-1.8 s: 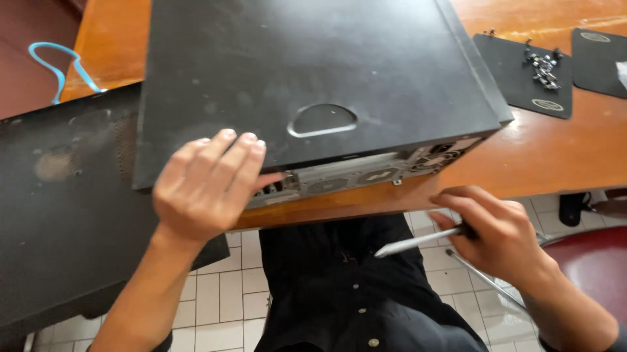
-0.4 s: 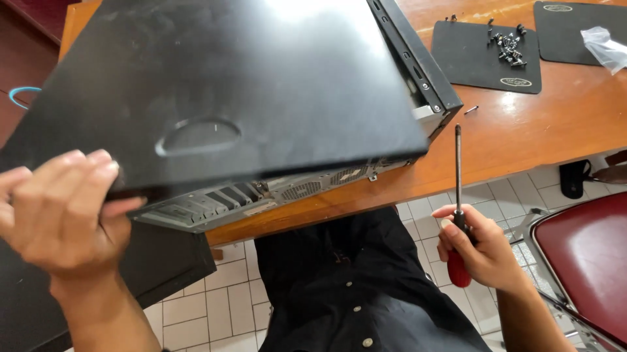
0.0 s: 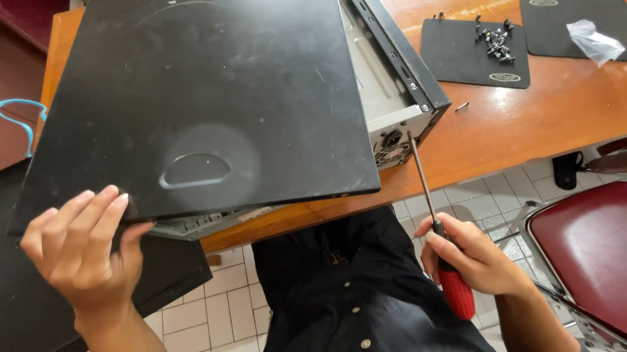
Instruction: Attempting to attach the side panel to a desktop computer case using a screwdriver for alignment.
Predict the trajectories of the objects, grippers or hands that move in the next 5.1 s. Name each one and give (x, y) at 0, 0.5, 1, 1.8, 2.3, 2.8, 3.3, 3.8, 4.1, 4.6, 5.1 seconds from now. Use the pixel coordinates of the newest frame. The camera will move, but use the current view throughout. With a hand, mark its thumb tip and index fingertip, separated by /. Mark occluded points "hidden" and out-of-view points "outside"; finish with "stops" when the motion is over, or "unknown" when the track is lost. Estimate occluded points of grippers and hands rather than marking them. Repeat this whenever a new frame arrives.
red-handled screwdriver: (438, 228) (440, 225) (448, 230) (464, 233) (450, 234) (442, 229) (427, 236) (422, 233) (416, 229) (435, 234) (437, 234)
left hand: (146, 222)/(125, 201) (379, 216)/(379, 220) (432, 159)/(442, 179) (446, 172)/(445, 192) (425, 179)/(450, 181) (437, 178)/(448, 185) (443, 221)/(447, 219) (436, 214)/(441, 213) (428, 206)/(435, 206) (423, 177)/(438, 191) (419, 172)/(436, 185)
right hand: (432, 235)/(422, 240) (436, 232)/(420, 240) (459, 238)/(423, 233) (502, 304)/(472, 251) (491, 320)/(449, 287) (451, 294)/(456, 289) (414, 125)/(401, 105) (389, 107)/(378, 108) (392, 105)/(386, 103) (479, 265)/(449, 247) (468, 302)/(434, 281)

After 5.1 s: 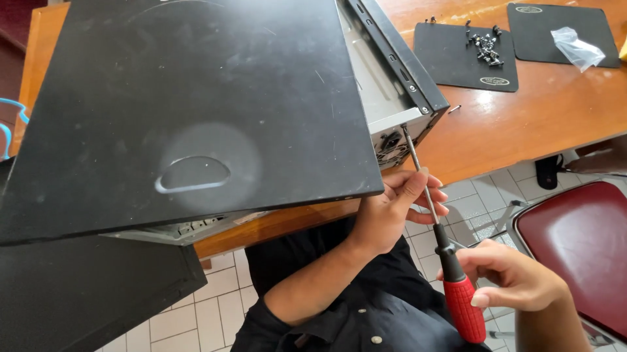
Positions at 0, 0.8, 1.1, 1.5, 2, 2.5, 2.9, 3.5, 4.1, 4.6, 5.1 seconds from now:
red-handled screwdriver: (441, 235) (447, 238) (449, 237) (448, 237) (448, 236) (442, 234) (434, 231) (430, 224) (431, 225) (438, 229) (431, 230)
left hand: (423, 174)/(438, 187) (426, 183)/(449, 184) (445, 190)/(437, 204) (431, 189)/(453, 196) (438, 190)/(442, 205) (437, 189)/(441, 203) (438, 185)/(435, 206) (434, 189)/(429, 206) (432, 189)/(425, 199) (428, 187)/(434, 199) (420, 185)/(433, 197)
right hand: (474, 301)/(438, 281) (511, 345)/(440, 303) (492, 340)/(459, 296) (500, 336)/(445, 296) (504, 334)/(434, 292) (461, 327)/(464, 297) (449, 314)/(427, 281) (422, 291)/(442, 263) (421, 287)/(455, 269) (440, 302)/(442, 275) (447, 295)/(429, 275)

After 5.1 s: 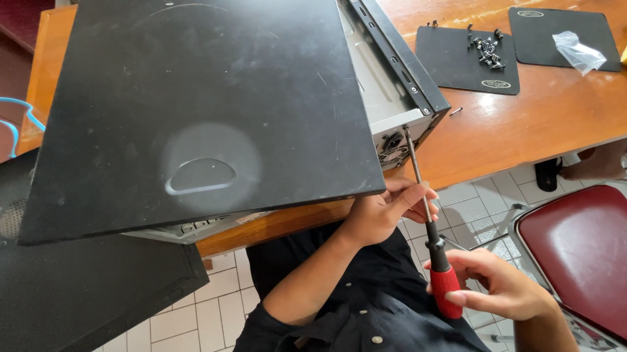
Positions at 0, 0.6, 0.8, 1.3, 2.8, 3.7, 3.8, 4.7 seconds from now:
red-handled screwdriver: (432, 231) (423, 225) (421, 225) (420, 227) (401, 224) (416, 219) (419, 222) (436, 218)
small metal screw: (406, 128) (406, 128) (406, 128) (406, 128) (408, 132) (456, 118) (450, 119) (439, 132)
left hand: (422, 186)/(435, 198) (426, 185)/(430, 201) (424, 186)/(431, 193) (421, 186)/(418, 190) (402, 168)/(412, 179) (419, 217)/(420, 224) (420, 220)/(420, 227) (193, 310)/(217, 289)
right hand: (448, 296)/(430, 276) (451, 183)/(449, 159) (428, 164)/(420, 135) (420, 158)/(411, 129) (408, 138)/(412, 128) (456, 120)/(456, 121) (453, 121)/(454, 123) (388, 218)/(390, 213)

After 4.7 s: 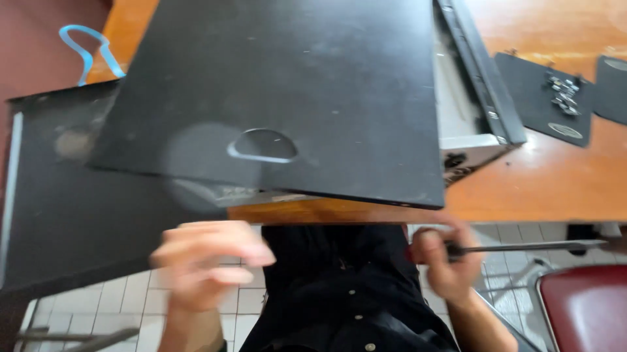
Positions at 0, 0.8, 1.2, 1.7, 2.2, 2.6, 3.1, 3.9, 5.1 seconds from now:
black side panel with recessed handle: (282, 83) (299, 51) (310, 49) (349, 42) (338, 74) (327, 77) (337, 71) (333, 66) (314, 56)
red-handled screwdriver: (480, 249) (528, 192) (547, 171) (571, 185) (525, 208) (508, 208) (555, 193) (556, 176) (545, 175)
left hand: (237, 272)/(256, 258) (152, 176)/(126, 164) (175, 183)/(149, 174) (192, 180)/(170, 170) (197, 188)/(186, 157) (170, 184)/(154, 163) (188, 209)/(165, 177) (173, 196)/(165, 163) (181, 205)/(167, 142)
right hand: (428, 236)/(429, 232) (486, 169)/(474, 174) (511, 142)/(496, 160) (563, 154)/(554, 169) (554, 170)/(539, 207) (535, 166)/(520, 204) (546, 161)/(538, 177) (525, 148)/(515, 165) (515, 155)/(521, 133)

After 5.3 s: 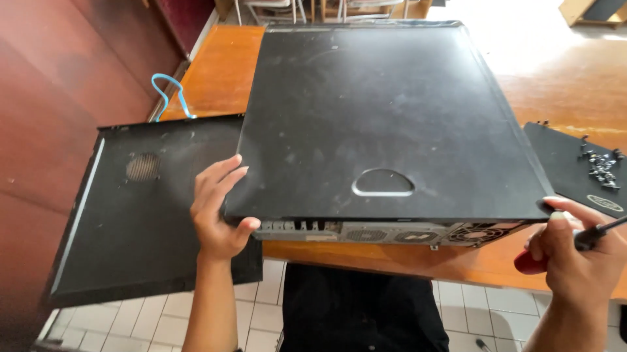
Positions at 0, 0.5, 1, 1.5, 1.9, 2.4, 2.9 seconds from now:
black side panel with recessed handle: (374, 115) (373, 114) (374, 120) (373, 119) (368, 126) (361, 130) (359, 136)
red-handled screwdriver: (586, 238) (585, 233) (573, 232) (568, 227) outside (609, 293) (583, 286)
left hand: (255, 224)/(245, 173) (251, 217)/(237, 162) (240, 219)/(226, 174) (242, 212)/(225, 180) (238, 214)/(228, 186) (236, 210)/(233, 187) (234, 210)/(235, 199)
right hand: (558, 212)/(547, 202) (550, 210)/(540, 203) (531, 213)/(537, 196) (526, 209)/(537, 226) (592, 231)/(584, 230) (591, 294)/(606, 289) (572, 296)/(582, 271)

